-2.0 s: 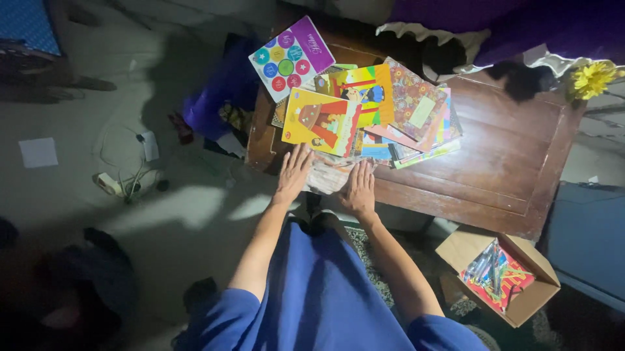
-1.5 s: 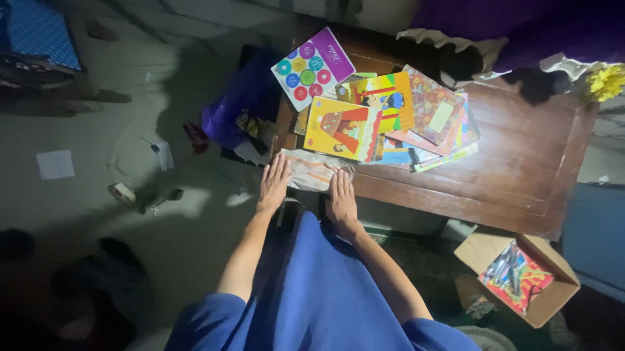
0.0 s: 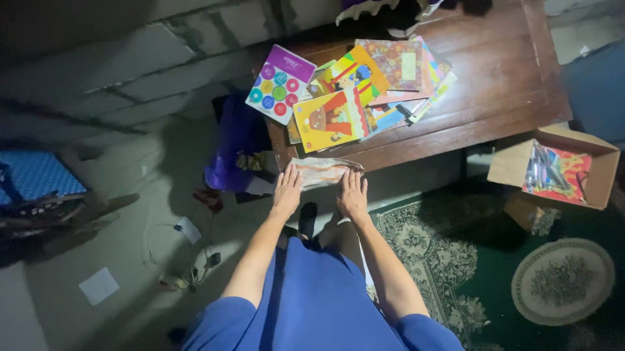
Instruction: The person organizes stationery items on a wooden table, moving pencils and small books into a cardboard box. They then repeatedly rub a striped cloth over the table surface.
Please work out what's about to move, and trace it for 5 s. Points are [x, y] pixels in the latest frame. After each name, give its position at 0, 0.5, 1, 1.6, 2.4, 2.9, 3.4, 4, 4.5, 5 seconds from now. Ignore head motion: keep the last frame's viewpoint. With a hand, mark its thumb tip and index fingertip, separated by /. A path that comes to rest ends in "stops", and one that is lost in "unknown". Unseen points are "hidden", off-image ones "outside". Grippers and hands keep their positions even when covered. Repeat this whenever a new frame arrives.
white cloth with orange stripes: [322, 174] [366, 170] [409, 161] [445, 151] [482, 123] [482, 126] [484, 130] [498, 122] [463, 111] [487, 107]
left hand: [299, 190]/[300, 173] [343, 184]/[345, 166] [386, 171]/[389, 153] [421, 149]/[428, 130] [470, 115]/[475, 91] [468, 131]/[470, 102] [458, 137]/[472, 113] [483, 121]/[489, 100] [445, 115]/[446, 93] [478, 106]/[477, 83]
right hand: [337, 198]/[349, 171] [380, 192]/[392, 166] [420, 182]/[438, 159] [459, 163]/[480, 145] [486, 136]/[512, 126] [491, 139]/[518, 125] [495, 143]/[517, 131] [503, 130]/[529, 119] [469, 123]/[490, 105] [494, 116]/[515, 103]

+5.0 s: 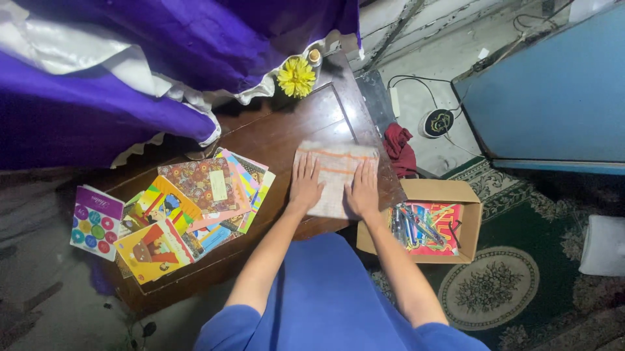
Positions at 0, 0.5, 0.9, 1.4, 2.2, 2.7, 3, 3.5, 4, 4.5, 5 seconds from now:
white cloth with orange stripes: [335, 179] [336, 170] [338, 147] [333, 146] [339, 176] [372, 193] [370, 188] [328, 180] [322, 135] [328, 121] [354, 199]
left hand: [325, 184]/[316, 159] [325, 179]/[317, 153] [325, 157]/[317, 130] [319, 156]/[313, 127] [325, 185]/[319, 155] [357, 201]/[354, 174] [356, 199]/[351, 170] [319, 193]/[300, 169] [316, 150]/[294, 127] [321, 135]/[298, 109] [342, 211]/[330, 182]
right hand: [346, 184]/[362, 164] [349, 176]/[363, 154] [352, 149]/[368, 129] [347, 151]/[363, 129] [349, 182]/[368, 163] [380, 206]/[406, 191] [381, 198]/[406, 181] [341, 181]/[355, 156] [335, 139]/[348, 111] [342, 120]/[355, 94] [365, 208]/[384, 190]

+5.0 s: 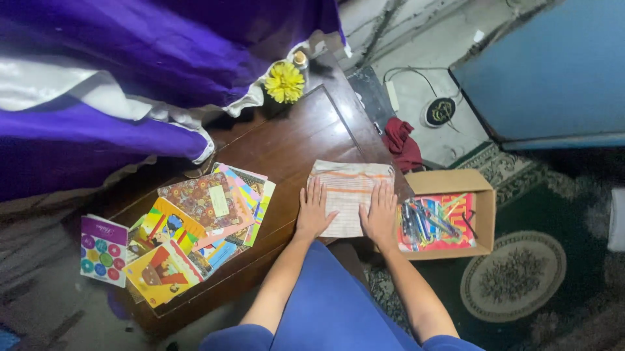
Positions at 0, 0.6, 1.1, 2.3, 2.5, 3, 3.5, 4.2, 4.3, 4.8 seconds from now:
white cloth with orange stripes: [349, 198] [336, 165] [317, 175] [335, 169] [333, 152] [357, 193] [331, 166] [314, 144] [313, 158] [321, 209]
left hand: [338, 211]/[323, 183] [326, 178]/[306, 151] [303, 170]/[292, 149] [321, 164]/[314, 141] [320, 145]/[312, 122] [345, 192]/[342, 167] [320, 161]/[310, 136] [302, 142]/[286, 120] [297, 155]/[285, 135] [303, 209]/[301, 191]
right hand: [361, 206]/[378, 185] [350, 168]/[364, 145] [328, 163]/[339, 139] [347, 158]/[363, 136] [346, 140]/[362, 118] [371, 189]/[389, 171] [344, 155]/[355, 134] [322, 130]/[330, 105] [320, 144]/[328, 120] [329, 200]/[338, 178]

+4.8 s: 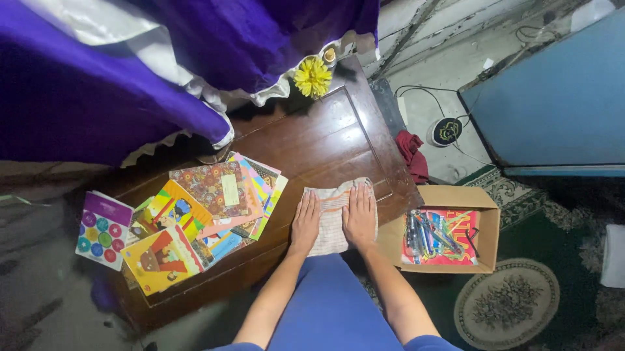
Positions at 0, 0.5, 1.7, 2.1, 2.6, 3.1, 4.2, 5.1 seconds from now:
white cloth with orange stripes: [334, 215] [353, 213] [269, 269] [231, 292] [217, 301] [272, 271] [321, 235] [323, 157]
left hand: [316, 214]/[316, 196] [343, 228]/[333, 195] [253, 291]/[249, 270] [219, 313]/[209, 299] [207, 318]/[194, 305] [258, 289]/[251, 271] [311, 248]/[298, 225] [315, 160]/[297, 138]
right hand: [343, 207]/[354, 186] [367, 205]/[380, 184] [285, 277]/[284, 252] [258, 308]/[247, 278] [239, 313]/[233, 291] [288, 284]/[291, 261] [330, 246]/[342, 224] [329, 163]/[345, 139]

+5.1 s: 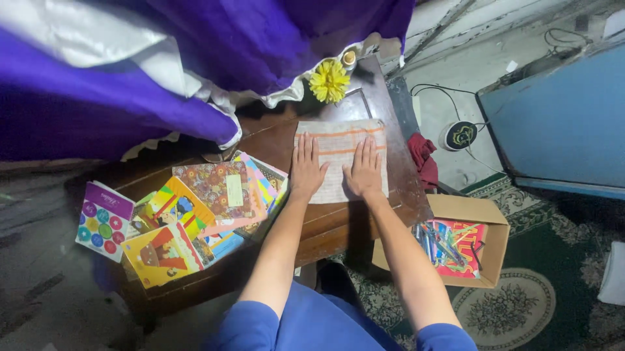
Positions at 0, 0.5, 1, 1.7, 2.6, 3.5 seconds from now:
white cloth with orange stripes: [338, 160] [294, 138] [338, 162] [352, 223] [357, 163] [350, 213]
left hand: [329, 163]/[313, 138] [286, 137]/[261, 120] [328, 165]/[309, 139] [341, 227]/[330, 201] [346, 165]/[334, 138] [337, 218]/[328, 190]
right hand: [344, 166]/[363, 142] [308, 140]/[311, 111] [347, 169]/[361, 144] [361, 234]/[379, 214] [367, 171]/[384, 148] [357, 220]/[376, 198]

